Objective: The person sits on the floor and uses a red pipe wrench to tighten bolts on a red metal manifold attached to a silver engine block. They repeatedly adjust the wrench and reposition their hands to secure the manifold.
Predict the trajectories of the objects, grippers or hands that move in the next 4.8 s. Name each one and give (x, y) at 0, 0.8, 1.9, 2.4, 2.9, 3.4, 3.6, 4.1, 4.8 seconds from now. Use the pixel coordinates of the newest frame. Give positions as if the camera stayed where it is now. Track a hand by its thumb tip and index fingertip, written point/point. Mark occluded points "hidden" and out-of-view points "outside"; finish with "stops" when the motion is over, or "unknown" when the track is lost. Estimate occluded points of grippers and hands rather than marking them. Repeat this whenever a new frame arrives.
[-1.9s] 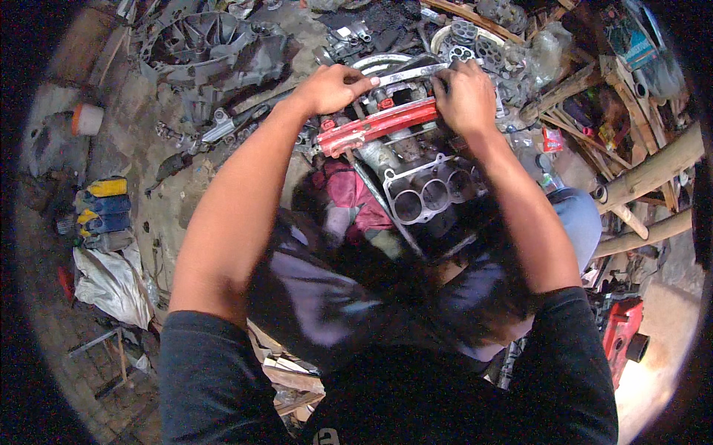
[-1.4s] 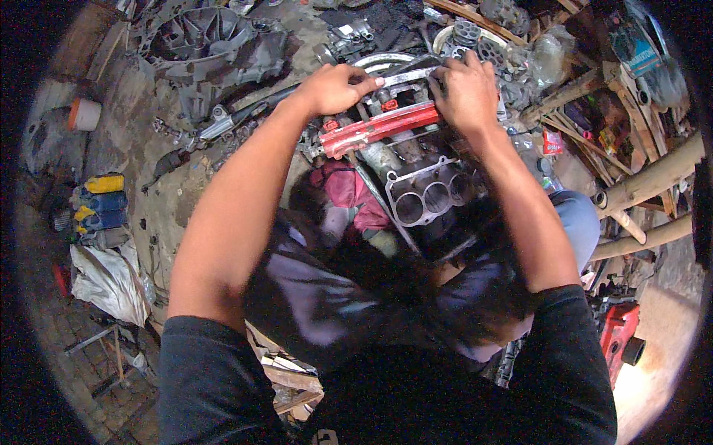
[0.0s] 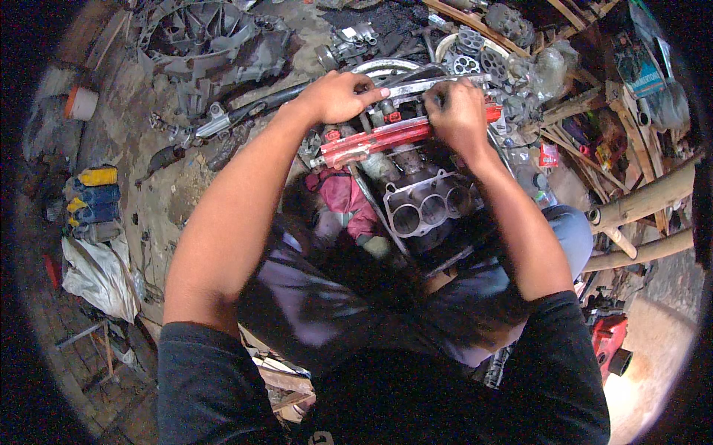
left hand: (388, 94)/(368, 88) (391, 95)/(370, 91) (391, 94)/(370, 89) (390, 93)/(370, 91) (389, 93)/(369, 90) (379, 76)/(369, 82) (377, 77)/(367, 82) (374, 71)/(363, 88) (356, 52)/(369, 88)
right hand: (427, 97)/(433, 93) (436, 101)/(442, 97) (423, 99)/(433, 96) (423, 99)/(434, 94) (418, 96)/(426, 96) (416, 102)/(424, 98) (411, 106)/(419, 100) (418, 97)/(425, 94) (410, 99)/(420, 98)

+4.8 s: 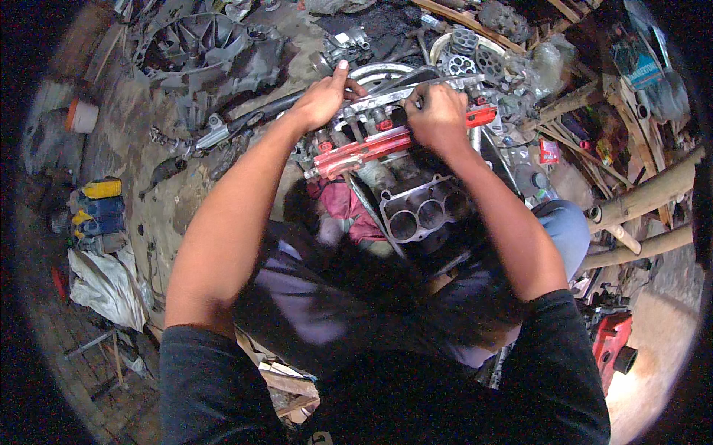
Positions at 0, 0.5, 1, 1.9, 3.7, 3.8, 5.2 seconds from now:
metal intake manifold with red fuel rail: (402, 152) (400, 150) (396, 151) (399, 152) (410, 153) (408, 153) (377, 166)
left hand: (346, 60)/(362, 94) (367, 83)/(354, 92) (363, 82)/(350, 94) (365, 81)/(352, 92) (361, 96)/(335, 105) (357, 99)/(331, 106) (318, 166)/(316, 109)
right hand: (403, 104)/(413, 103) (412, 108)/(417, 103) (398, 109)/(403, 105) (402, 108)/(400, 108) (427, 173)/(418, 154) (423, 171)/(415, 154) (368, 132)/(369, 121)

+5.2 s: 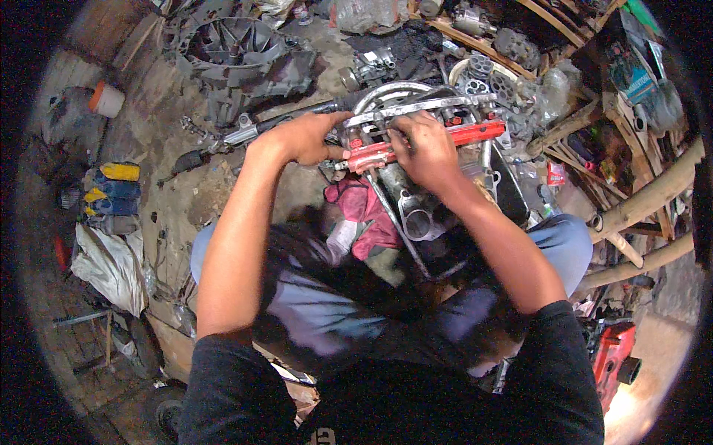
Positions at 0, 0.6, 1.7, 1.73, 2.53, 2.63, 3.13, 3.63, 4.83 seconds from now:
metal intake manifold with red fuel rail: (401, 167) (443, 148) hidden hidden (410, 166) stops
left hand: (348, 161)/(350, 113) (356, 177)/(353, 112) unknown
right hand: (396, 135)/(397, 126) (381, 142)/(382, 134) (385, 129)/(384, 122) (386, 126)/(387, 120) (403, 132)/(403, 117) (400, 130)/(398, 114) (412, 132)/(404, 110) (408, 130)/(406, 116) (410, 125)/(409, 115)

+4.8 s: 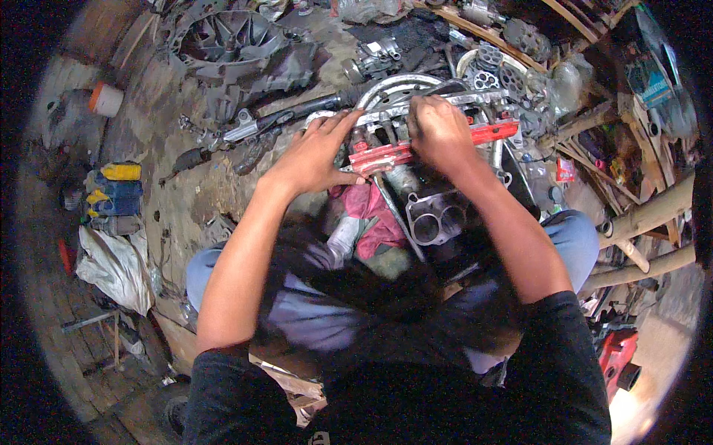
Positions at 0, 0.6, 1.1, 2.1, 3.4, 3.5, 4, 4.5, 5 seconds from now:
metal intake manifold with red fuel rail: (414, 165) (419, 167) (431, 162) (466, 144) (428, 161) (428, 160) (428, 163) (463, 149) (456, 152)
left hand: (358, 181)/(359, 108) (357, 182)/(358, 108) (388, 183)/(367, 102) (382, 173)/(367, 105) (387, 174)/(372, 103) (375, 178)/(370, 102) (349, 129)/(349, 107) (341, 130)/(349, 114) (340, 136)/(350, 117)
right hand: (415, 122)/(415, 112) (414, 122)/(415, 111) (426, 116)/(421, 96) (407, 129)/(407, 119) (422, 116)/(422, 107) (425, 115)/(423, 105) (407, 115)/(404, 105) (392, 129)/(394, 121) (387, 129)/(389, 123)

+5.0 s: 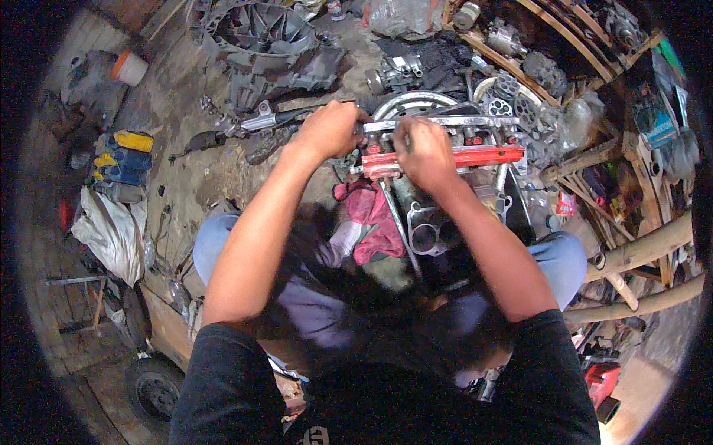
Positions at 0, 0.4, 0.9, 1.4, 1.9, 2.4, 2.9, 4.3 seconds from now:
metal intake manifold with red fuel rail: (461, 169) (459, 170) (414, 184) (460, 169) (425, 175) (437, 173) stops
left hand: (355, 139)/(368, 123) (353, 141)/(369, 124) (348, 145)/(370, 125) (349, 146)/(371, 126) (394, 136)/(390, 120) (382, 133)/(378, 126) (370, 145)/(367, 140) (372, 132)/(373, 128)
right hand: (400, 139)/(403, 134) (399, 141)/(404, 137) (403, 138)/(405, 133) (398, 144)/(402, 139) (405, 120)/(407, 115) (413, 106)/(422, 98) (419, 107)/(425, 109) (416, 112)/(425, 109)

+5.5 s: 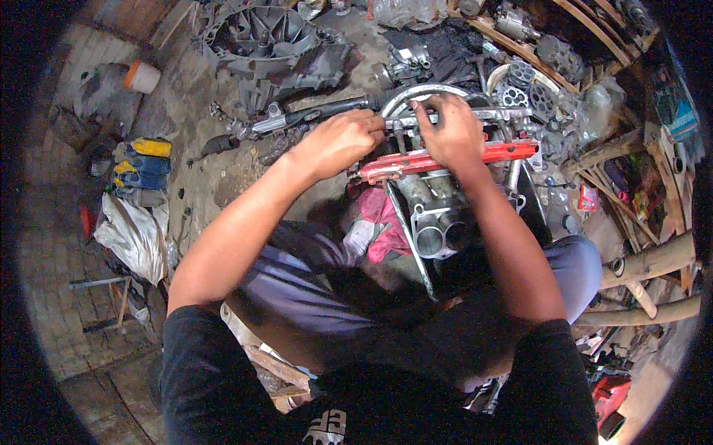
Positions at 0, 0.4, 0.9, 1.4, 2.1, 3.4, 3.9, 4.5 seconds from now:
left hand: (367, 145)/(373, 137) (369, 142)/(375, 132) (368, 144)/(373, 131) (375, 139)/(375, 134) (372, 136)/(371, 132) (378, 132)/(375, 128) stops

